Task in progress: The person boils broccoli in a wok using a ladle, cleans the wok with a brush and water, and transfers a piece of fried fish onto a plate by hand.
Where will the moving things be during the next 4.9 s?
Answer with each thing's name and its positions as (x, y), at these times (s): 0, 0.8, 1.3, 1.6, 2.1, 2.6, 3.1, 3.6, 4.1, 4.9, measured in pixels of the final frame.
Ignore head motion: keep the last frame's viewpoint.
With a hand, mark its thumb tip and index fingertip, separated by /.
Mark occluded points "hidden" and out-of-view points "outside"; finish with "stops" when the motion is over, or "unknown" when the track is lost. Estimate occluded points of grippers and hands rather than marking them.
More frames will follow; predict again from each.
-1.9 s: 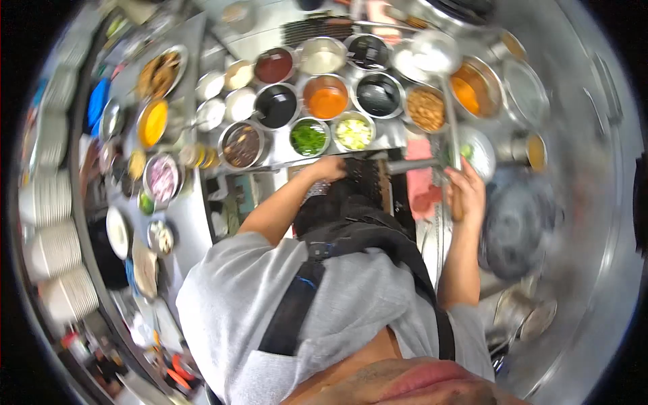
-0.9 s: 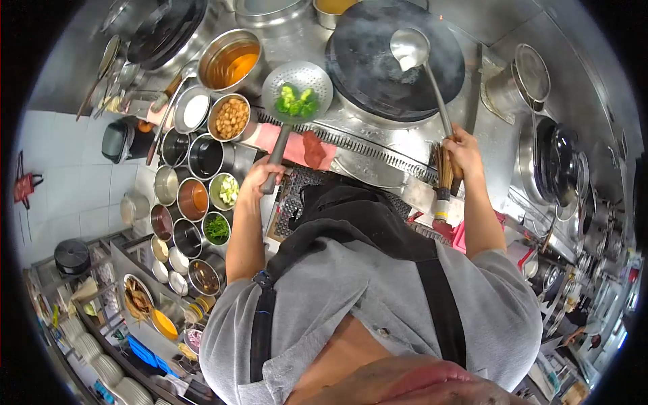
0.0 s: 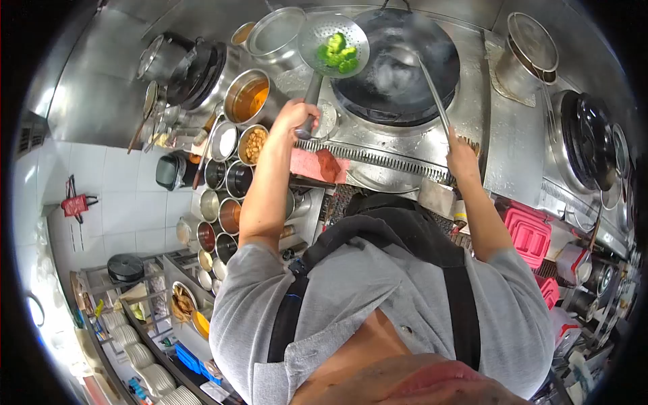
perforated steel skimmer with grey handle: (330, 55) (301, 124) (312, 116) stops
long steel ladle with wooden handle: (430, 86) (445, 76) (423, 98) (456, 104) (451, 117) (412, 112) (413, 147) (425, 122) (420, 117) (460, 258)
broccoli florets: (338, 54) (388, 56) (401, 63) (396, 70) (389, 72) (354, 80) (343, 97) (348, 82) (362, 49) (507, 255)
black wok: (395, 65) (395, 65) (395, 65) (395, 65) (393, 65) (389, 74) (384, 80) (386, 76) (378, 67) (394, 65)
dark red cloth: (328, 165) (328, 165) (327, 162) (331, 158) (375, 120) (357, 122) (350, 128) (349, 124) (341, 144) (363, 117)
left hand: (317, 113)/(316, 110) (292, 175)/(292, 175) (331, 164)/(317, 157) (335, 153)/(326, 146) (375, 106)/(377, 110) (361, 119)/(363, 115) (352, 122)/(353, 120) (352, 120)/(348, 119) (345, 138)/(339, 130) (366, 101)/(368, 100)
right hand: (454, 154)/(451, 129) (454, 135)/(456, 112) (484, 155)/(472, 132) (478, 189)/(484, 165) (488, 201)/(490, 177) (465, 183)/(463, 158) (459, 234)/(460, 204) (439, 210)/(450, 186) (421, 178)/(429, 162) (411, 304)/(428, 274)

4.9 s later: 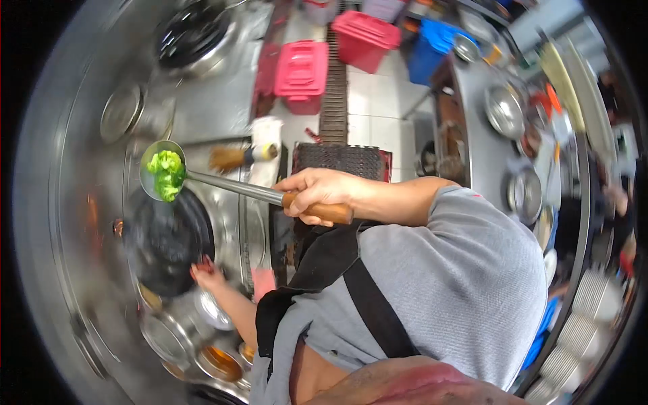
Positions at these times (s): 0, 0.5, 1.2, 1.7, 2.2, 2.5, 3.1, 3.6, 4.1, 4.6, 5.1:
long steel ladle with wooden handle: (228, 185) (508, 138) (539, 132) (165, 330) (169, 350) (164, 349) (127, 272) (167, 344) (135, 313) (139, 177) (187, 155)
broccoli florets: (165, 173) (475, 74) (521, 121) hidden hidden hidden hidden hidden hidden hidden hidden
dark red cloth: (206, 267) (242, 200) (326, 193) (256, 296) (281, 359) (270, 360) (279, 307) (294, 345) (252, 338) (224, 289) (203, 268)
left hand: (191, 267)/(192, 265) (240, 190)/(231, 187) (336, 197)/(321, 181) (268, 297)/(253, 295) (281, 357)/(278, 359) (271, 355)/(268, 361) (282, 304)/(277, 312) (293, 341)/(294, 348) (255, 334)/(250, 340) (211, 292)/(215, 288) (199, 261)/(196, 262)
right hand: (290, 218)/(268, 204) (487, 195)/(479, 174) (500, 177)/(506, 166) (239, 286)/(215, 267) (173, 342)/(173, 340) (158, 338)/(162, 338) (142, 246)/(131, 245) (172, 340)/(172, 338) (135, 302)/(138, 301) (178, 158)/(163, 157) (245, 148)/(232, 142)

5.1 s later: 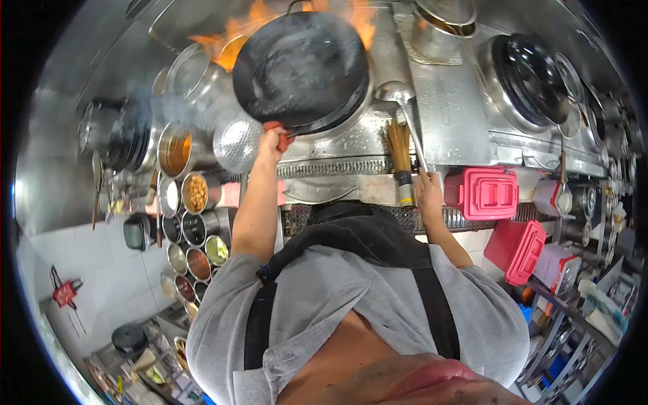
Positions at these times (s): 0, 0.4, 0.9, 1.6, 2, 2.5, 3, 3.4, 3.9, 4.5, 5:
long steel ladle with wooden handle: (412, 127) (401, 135) stops
black wok: (301, 69) (295, 83) (295, 79) (294, 78) (292, 78) (291, 78) (293, 78) (281, 87) (277, 81) (272, 87) (295, 75)
dark red cloth: (278, 135) (270, 145) (269, 137) (267, 136) (263, 136) (262, 136) (261, 136) (232, 150) (227, 144) (247, 151) (280, 136)
bamboo wok brush: (401, 160) (400, 151) (305, 46) (285, 86) (279, 74) (267, 69) (268, 62) (353, 73) (309, 134) (382, 51) (317, 37)
left hand: (286, 130)/(284, 125) (275, 140)/(271, 135) (269, 132)/(267, 127) (268, 134)/(267, 128) (267, 136)/(266, 131) (264, 134)/(263, 127) (263, 131)/(263, 126) (236, 148)/(238, 141) (232, 151)/(223, 140) (250, 150)/(246, 145) (282, 132)/(278, 127)
right hand: (416, 182)/(424, 167) (394, 179)/(399, 160) (310, 52)/(309, 39) (286, 82)/(286, 70) (287, 74)/(287, 63) (276, 78)/(277, 65) (279, 69)/(285, 60) (374, 89)/(373, 75) (346, 152)/(344, 133) (394, 80)/(398, 67) (307, 50)/(319, 45)

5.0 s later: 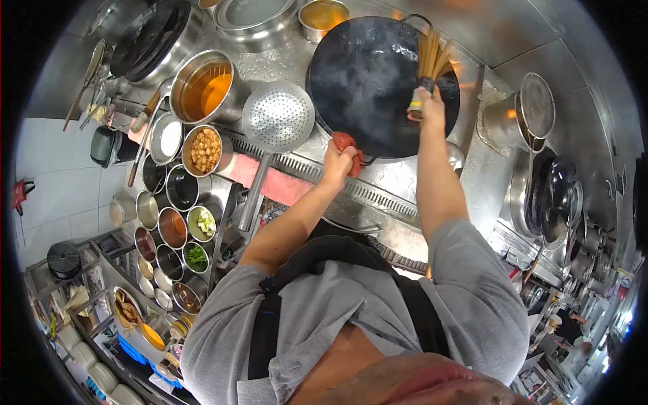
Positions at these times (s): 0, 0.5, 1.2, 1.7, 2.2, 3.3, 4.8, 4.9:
long steel ladle with wooden handle: (455, 160) (455, 160) (455, 160) (455, 160) (455, 160) (447, 238) (241, 35) (262, 49)
dark red cloth: (347, 151) (348, 151) (324, 163) (292, 188) (290, 193) stops
bamboo wok brush: (429, 69) (442, 37) (375, 86) (427, 76) (500, 93) (413, 206) stops
left hand: (353, 149)/(350, 141) (355, 149)/(350, 143) (328, 148)/(330, 152) (301, 190)/(283, 176) (298, 220)/(275, 206) (379, 179)/(370, 174) (241, 195)/(241, 187) (255, 192)/(255, 183)
right hand: (427, 85)/(432, 82) (440, 80)/(451, 69) (403, 114)/(407, 96) (432, 107)/(438, 93) (506, 144)/(517, 133) (433, 253)/(442, 247) (299, 39)/(294, 41) (338, 61)/(325, 61)

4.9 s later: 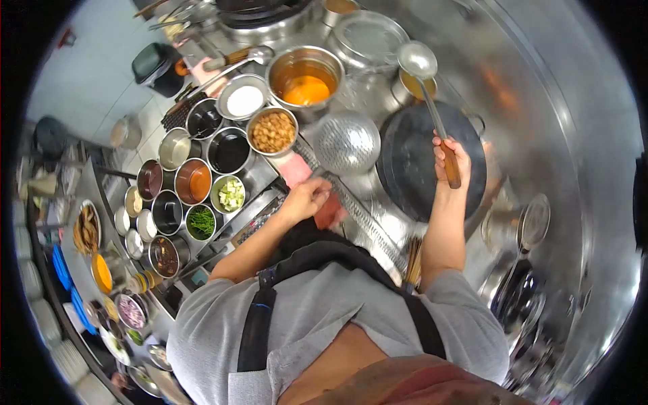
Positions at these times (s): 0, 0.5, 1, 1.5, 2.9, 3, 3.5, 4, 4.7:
long steel ladle with wooden handle: (430, 104) (474, 178) (413, 78) (403, 46) (436, 273) stops
dark red cloth: (329, 212) (329, 212) (329, 212) (329, 212) (329, 211) (330, 211) (366, 194) (401, 198) (389, 152)
bamboo wok brush: (413, 263) (413, 263) (413, 263) (413, 263) (413, 263) (413, 263) (458, 260) (435, 145) (459, 191)
left hand: (326, 195)/(327, 188) (404, 251)/(407, 243) (393, 139)/(393, 125) (410, 56)/(407, 53) (329, 205)/(322, 188) (332, 210)/(326, 188) (374, 193)/(373, 187) (408, 199)/(406, 190) (395, 155)/(395, 151)
right hand: (449, 139)/(439, 133) (465, 219)/(473, 206) (454, 196)/(459, 183) (429, 308)/(428, 305) (416, 307)/(427, 301) (417, 301)/(430, 296) (447, 296)/(457, 282) (458, 174)/(463, 162) (475, 210)/(480, 199)

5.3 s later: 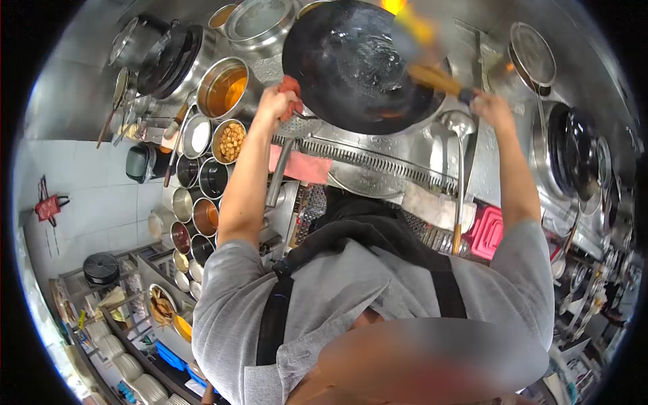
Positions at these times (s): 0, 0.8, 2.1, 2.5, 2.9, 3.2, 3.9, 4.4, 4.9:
black wok: (364, 67) (388, 71) (381, 66) stops
dark red cloth: (291, 95) (317, 128) (315, 160) (309, 163) (309, 172) stops
bamboo wok brush: (441, 82) (385, 132) (416, 6) (438, 60) (366, 72) (481, 32) (423, 177) (428, 180) (428, 180)
left hand: (296, 96)/(298, 88) (321, 130)/(309, 106) (319, 155)/(303, 147) (314, 169)/(296, 156) (306, 215)/(290, 205) (324, 308)/(322, 308) (317, 296)/(311, 291) outside outside
right hand: (468, 112)/(469, 95) (419, 167)/(420, 147) (420, 38)/(427, 24) (446, 76)/(440, 57) (393, 87)/(394, 71) (486, 64)/(488, 53) (419, 209)/(428, 199) outside outside

